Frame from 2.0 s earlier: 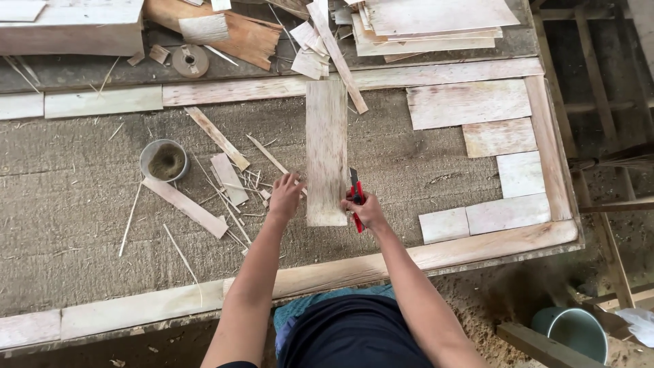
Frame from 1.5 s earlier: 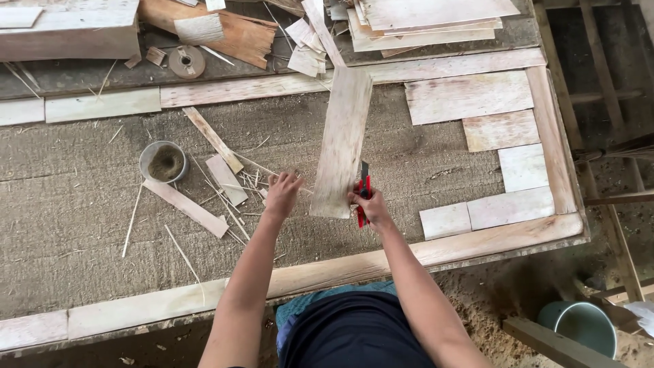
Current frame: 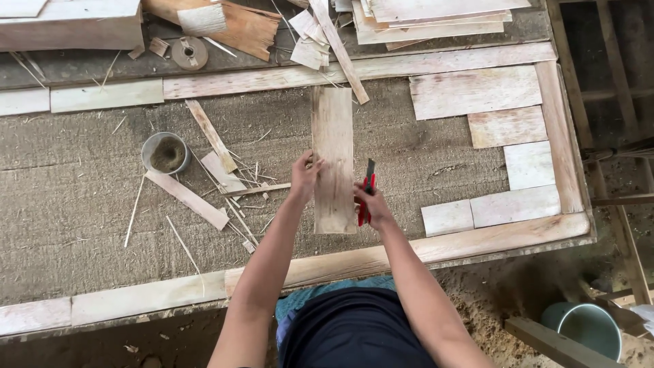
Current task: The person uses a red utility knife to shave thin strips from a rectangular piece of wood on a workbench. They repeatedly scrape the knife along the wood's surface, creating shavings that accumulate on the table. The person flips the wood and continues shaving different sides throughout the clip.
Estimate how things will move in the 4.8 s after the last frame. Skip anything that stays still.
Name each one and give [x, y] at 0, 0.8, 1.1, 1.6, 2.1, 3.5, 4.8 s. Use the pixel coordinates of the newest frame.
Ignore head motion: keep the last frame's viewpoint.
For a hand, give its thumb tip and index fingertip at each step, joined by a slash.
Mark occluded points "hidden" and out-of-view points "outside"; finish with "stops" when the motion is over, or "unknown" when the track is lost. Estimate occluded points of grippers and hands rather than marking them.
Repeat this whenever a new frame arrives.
rectangular wood veneer piece: [333, 160] [352, 154] [355, 155] [328, 161] [325, 165] stops
red utility knife: [367, 191] [377, 190] [379, 191] [359, 185] [357, 183] [331, 112] [336, 143]
long narrow wood stick: [268, 188] [277, 189] [268, 184] [226, 208] stops
left hand: [324, 162]/[318, 153] [296, 188]/[295, 187] [282, 180]/[287, 175] [249, 200]/[242, 187] [301, 166]/[303, 160] [334, 161]/[326, 135] [330, 159]/[328, 137]
right hand: [351, 189]/[351, 186] [360, 186]/[364, 183] [363, 184]/[366, 182] [343, 184]/[347, 180] [341, 186]/[344, 181] [317, 119]/[329, 123] [324, 149]/[333, 150]

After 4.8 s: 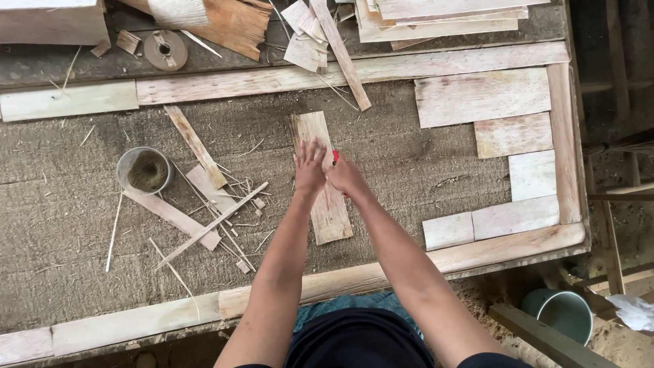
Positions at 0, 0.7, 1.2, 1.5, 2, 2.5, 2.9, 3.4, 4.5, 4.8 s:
red utility knife: [337, 164] [336, 133] [332, 124] [331, 123] [332, 124] [333, 125] [334, 125] [334, 125] [334, 152] [336, 154]
right hand: [325, 172]/[334, 169] [323, 139]/[334, 143] [317, 134]/[329, 139] [316, 131]/[330, 135] [318, 130]/[331, 134] [324, 128]/[335, 130] [324, 127]/[336, 131] [324, 128]/[336, 131] [322, 159]/[330, 161] [324, 166]/[332, 167]

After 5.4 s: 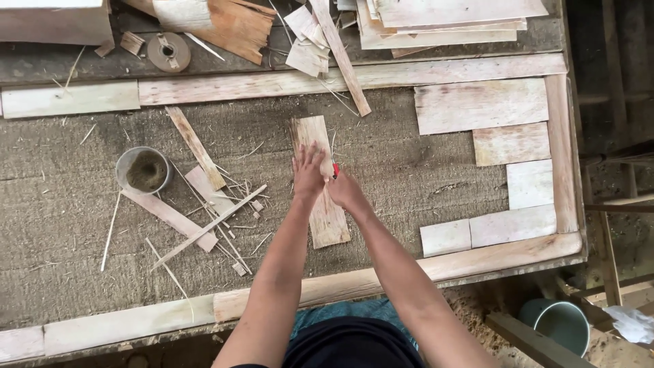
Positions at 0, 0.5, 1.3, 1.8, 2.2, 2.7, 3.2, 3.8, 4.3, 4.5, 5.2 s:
red utility knife: [337, 177] [342, 184] [345, 195] [343, 203] [345, 204] [346, 212] [348, 220] [350, 221] [353, 234] [353, 232] [355, 241]
left hand: [324, 180]/[325, 152] [327, 179]/[326, 151] [327, 190]/[330, 165] [327, 193]/[327, 166] [331, 205]/[332, 179] [330, 209]/[332, 183] [327, 213]/[333, 191] [327, 222]/[336, 196] [335, 223]/[336, 196] stops
right hand: [325, 182]/[334, 186] [327, 181]/[334, 188] [333, 191]/[335, 198] [330, 202]/[335, 204] [334, 202]/[338, 204] [335, 209]/[339, 211] [336, 216]/[341, 216] [338, 218]/[341, 219] [340, 232]/[345, 232] [342, 229]/[345, 230] [343, 240]/[346, 240]

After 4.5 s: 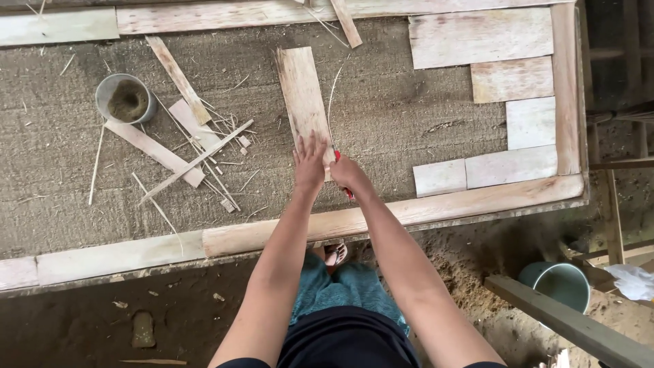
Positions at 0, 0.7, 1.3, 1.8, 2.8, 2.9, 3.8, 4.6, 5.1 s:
rectangular wood veneer piece: [307, 116] [308, 114] [308, 112] [308, 113] [311, 117] [311, 117] [308, 117] [316, 98] [318, 90]
red utility knife: [342, 172] [344, 181] [347, 188] [348, 197] [359, 156] [359, 153] [336, 142] [343, 136] [344, 127]
thin curved wood shaving: [329, 108] [329, 108] [329, 108] [329, 108] [346, 109] [347, 110] [218, 112] hidden hidden
left hand: [324, 167]/[327, 140] [327, 167]/[327, 141] [327, 166]/[327, 140] [326, 166]/[326, 141] [292, 163]/[289, 155] [292, 161]/[290, 153] [238, 137]/[235, 125] [305, 144]/[303, 131] [309, 142]/[307, 131]
right hand: [330, 167]/[335, 171] [332, 179]/[335, 182] [337, 187]/[340, 190] [339, 195]/[343, 198] [347, 161]/[355, 157] [347, 160]/[353, 159] [308, 158]/[335, 140] [325, 137]/[336, 141] [321, 134]/[325, 132]

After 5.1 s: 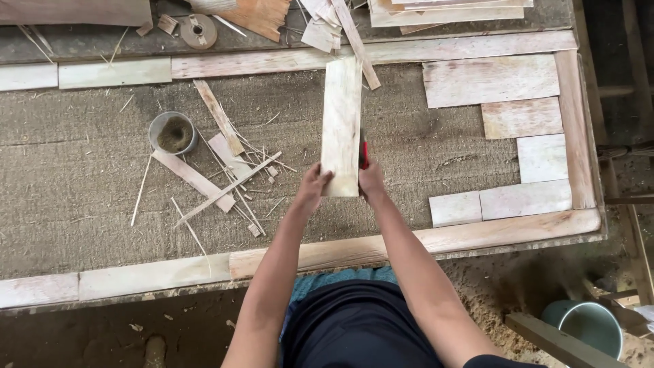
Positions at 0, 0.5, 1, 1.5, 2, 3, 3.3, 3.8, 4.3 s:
rectangular wood veneer piece: [341, 127] [313, 125] stops
red utility knife: [365, 160] [365, 161] [354, 164] [344, 158] [342, 174] [349, 197] [356, 206] [356, 170] [351, 168]
left hand: [333, 173]/[331, 163] [321, 168]/[312, 162] [333, 172]/[331, 148] [334, 177]/[330, 150] [333, 176]/[330, 151] [334, 173]/[329, 148] [334, 175]/[329, 147] [304, 180]/[307, 169] [308, 177]/[306, 168]
right hand: [344, 166]/[347, 164] [354, 161]/[355, 159] [345, 161]/[350, 162] [332, 162]/[342, 158] [330, 178]/[339, 171] [340, 200]/[345, 199] [345, 205]/[349, 207] [347, 177]/[350, 173] [339, 177]/[346, 174]

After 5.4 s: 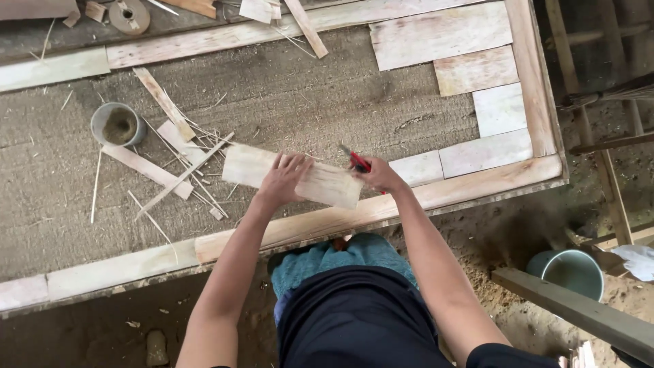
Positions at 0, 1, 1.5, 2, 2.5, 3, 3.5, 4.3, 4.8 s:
rectangular wood veneer piece: [292, 177] [323, 186] [328, 189] [332, 190] [333, 189] [325, 183] [300, 157] [288, 144] [285, 140]
red utility knife: [361, 166] [399, 178] [403, 176] [404, 177] [406, 177] [402, 173] [378, 181] [368, 149] [315, 110]
left hand: [303, 203]/[314, 160] [284, 203]/[257, 192] [288, 208]/[266, 200] [290, 212]/[270, 203] [288, 212]/[271, 202] [276, 202]/[260, 193] [280, 160]/[271, 159] [271, 129]/[264, 125] [293, 136]/[288, 111]
right hand: [347, 175]/[353, 172] [386, 184]/[388, 180] [392, 183]/[392, 179] [396, 182]/[395, 178] [396, 182]/[396, 177] [389, 178]/[392, 172] [360, 186]/[367, 186] [357, 143]/[359, 149] [305, 108]/[309, 114]

